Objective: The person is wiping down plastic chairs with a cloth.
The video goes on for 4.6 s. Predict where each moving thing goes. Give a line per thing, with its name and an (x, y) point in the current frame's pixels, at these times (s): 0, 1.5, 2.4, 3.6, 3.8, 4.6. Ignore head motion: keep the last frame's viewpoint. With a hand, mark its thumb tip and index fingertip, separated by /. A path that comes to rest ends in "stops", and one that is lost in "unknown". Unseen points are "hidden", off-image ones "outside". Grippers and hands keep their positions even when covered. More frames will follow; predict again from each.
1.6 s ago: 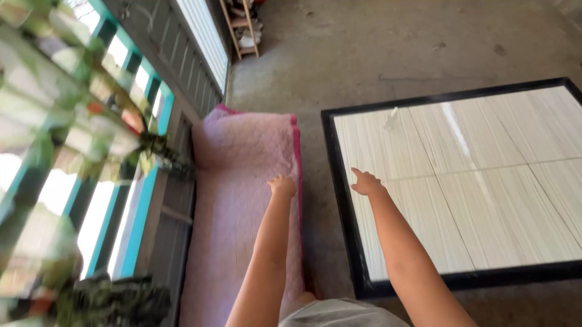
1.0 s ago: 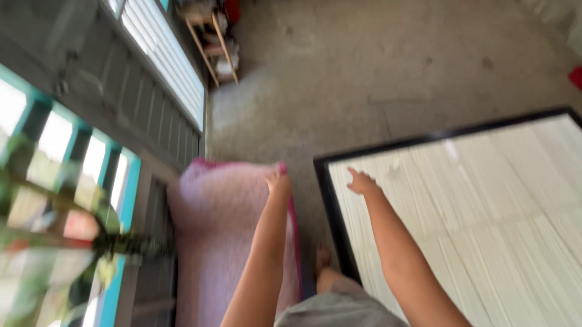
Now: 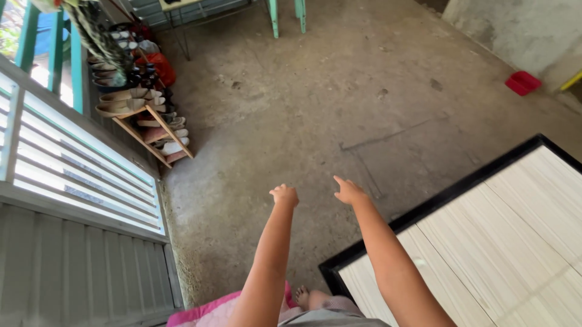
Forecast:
left hand: (294, 202)/(291, 193) (303, 80)/(302, 80) (452, 70)/(456, 71) outside outside outside
right hand: (336, 195)/(337, 176) (347, 80)/(353, 70) (482, 102)/(500, 102) outside outside outside

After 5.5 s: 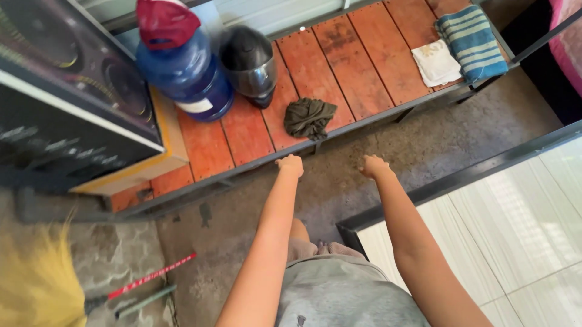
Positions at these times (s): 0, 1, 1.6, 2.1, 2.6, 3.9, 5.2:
dark olive cloth: (308, 118) (308, 118) (335, 153) (426, 302) outside outside outside
left hand: (297, 169)/(295, 162) (299, 154)/(298, 149) (326, 189)/(325, 187) (402, 320)/(404, 320) outside outside outside
right hand: (359, 170)/(364, 156) (326, 171)/(331, 164) (352, 184)/(370, 164) (403, 318)/(416, 318) outside outside outside

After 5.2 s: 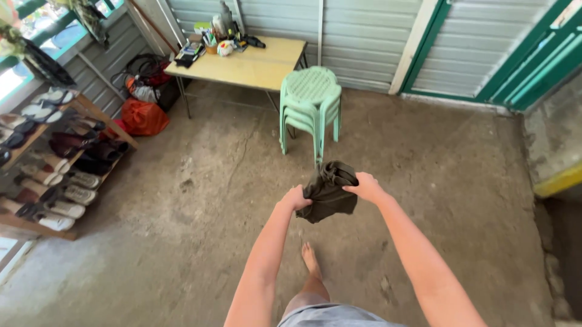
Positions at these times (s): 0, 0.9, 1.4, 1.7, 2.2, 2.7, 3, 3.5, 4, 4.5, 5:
dark olive cloth: (328, 193) (322, 93) (316, 83) (316, 81) (295, 92) (308, 94) (333, 81) (307, 91) (315, 80) (325, 85) (334, 94)
left hand: (311, 200)/(300, 188) (310, 100)/(305, 97) (301, 105)/(291, 104) (294, 93)/(285, 94) (291, 101)/(285, 104) (288, 97)/(286, 99) (289, 93)/(286, 94) (294, 99)/(287, 102) (288, 94)/(286, 95) stops
right hand: (344, 188)/(353, 180) (331, 81)/(337, 80) (314, 84)/(319, 71) (307, 84)/(309, 72) (288, 93)/(291, 92) (305, 96)/(308, 92) (333, 79)/(338, 74) (298, 93)/(301, 92) (299, 79)/(300, 72) (323, 86)/(330, 84) (333, 78)/(339, 78)

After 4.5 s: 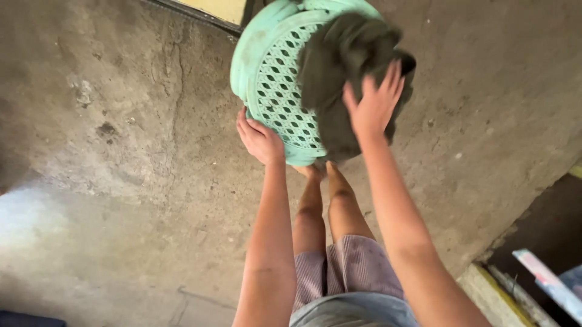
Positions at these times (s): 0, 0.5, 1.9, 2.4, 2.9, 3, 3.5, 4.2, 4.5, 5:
dark olive cloth: (353, 82) (371, 56) (331, 225) (265, 276) (306, 197) (298, 193) (301, 166) (307, 196) (291, 216) (265, 192)
mint green plastic stool: (309, 84) (309, 87) (255, 215) (234, 289) (270, 217) (266, 215) (268, 218) (271, 234) (264, 244) (266, 262)
left hand: (249, 118)/(241, 106) (246, 121)/(236, 111) (179, 241)/(189, 222) (203, 326)/(211, 310) (230, 235)/(232, 235) (229, 230)/(228, 230) (228, 240)/(224, 237) (257, 199)/(257, 206) (248, 235)/(248, 238) (254, 274)/(253, 276)
right hand: (347, 84)/(366, 78) (385, 2)/outside (370, 223)/(384, 180) (273, 279)/(266, 242) (308, 198)/(310, 181) (304, 201)/(305, 184) (284, 142)/(285, 145) (309, 192)/(310, 183) (304, 241)/(300, 228) (270, 199)/(270, 188)

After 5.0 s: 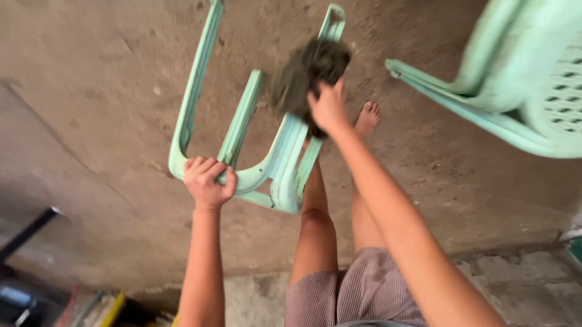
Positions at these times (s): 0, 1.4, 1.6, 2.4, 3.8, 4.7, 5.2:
dark olive cloth: (309, 80) (306, 83) (261, 159) (286, 145) (341, 153) (315, 58) (285, 105)
mint green plastic stool: (250, 163) (231, 182) (229, 182) (240, 168) (258, 160) (231, 173) (229, 172)
left hand: (230, 167)/(226, 169) (212, 196)/(207, 199) (210, 189)/(203, 194) (232, 152)/(228, 156) (228, 137)/(221, 143) (197, 175)/(194, 172) (201, 171)/(197, 169)
right hand: (309, 95)/(319, 81) (300, 105)/(311, 95) (265, 181)/(275, 165) (292, 172)/(300, 152) (343, 193)/(343, 173) (324, 53)/(343, 46) (289, 125)/(297, 117)

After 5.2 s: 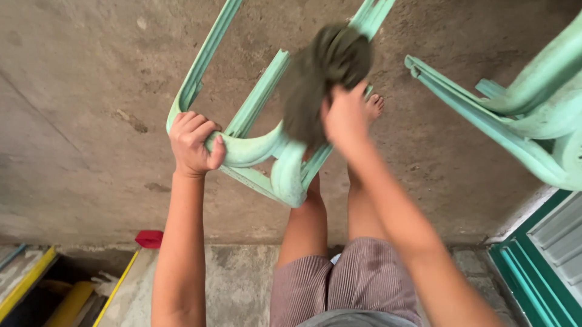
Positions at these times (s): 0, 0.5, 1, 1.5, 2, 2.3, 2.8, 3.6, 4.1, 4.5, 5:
dark olive cloth: (325, 80) (367, 38) (293, 138) (341, 71) (336, 154) (388, 139) (351, 159) (361, 121) (360, 64) (280, 143) (358, 59)
mint green plastic stool: (255, 145) (257, 148) (258, 144) (268, 152) (282, 146) (313, 140) (300, 117) (303, 137) (275, 152) (261, 144) (251, 158)
left hand: (222, 139)/(217, 134) (227, 138)/(219, 132) (233, 129)/(225, 128) (234, 139)/(227, 138) (229, 111)/(223, 94) (228, 123)/(244, 134) (287, 82)/(260, 72) (335, 104)/(325, 98) (260, 146)/(255, 141) (237, 139)/(232, 138) (228, 155)/(222, 149)
right hand: (325, 103)/(333, 96) (382, 19)/(392, 8) (303, 155)/(314, 148) (332, 93)/(346, 74) (325, 172)/(346, 140) (383, 153)/(399, 126) (356, 153)/(362, 136) (342, 157)/(354, 148) (354, 83)/(359, 67) (283, 163)/(291, 161) (370, 39)/(377, 34)

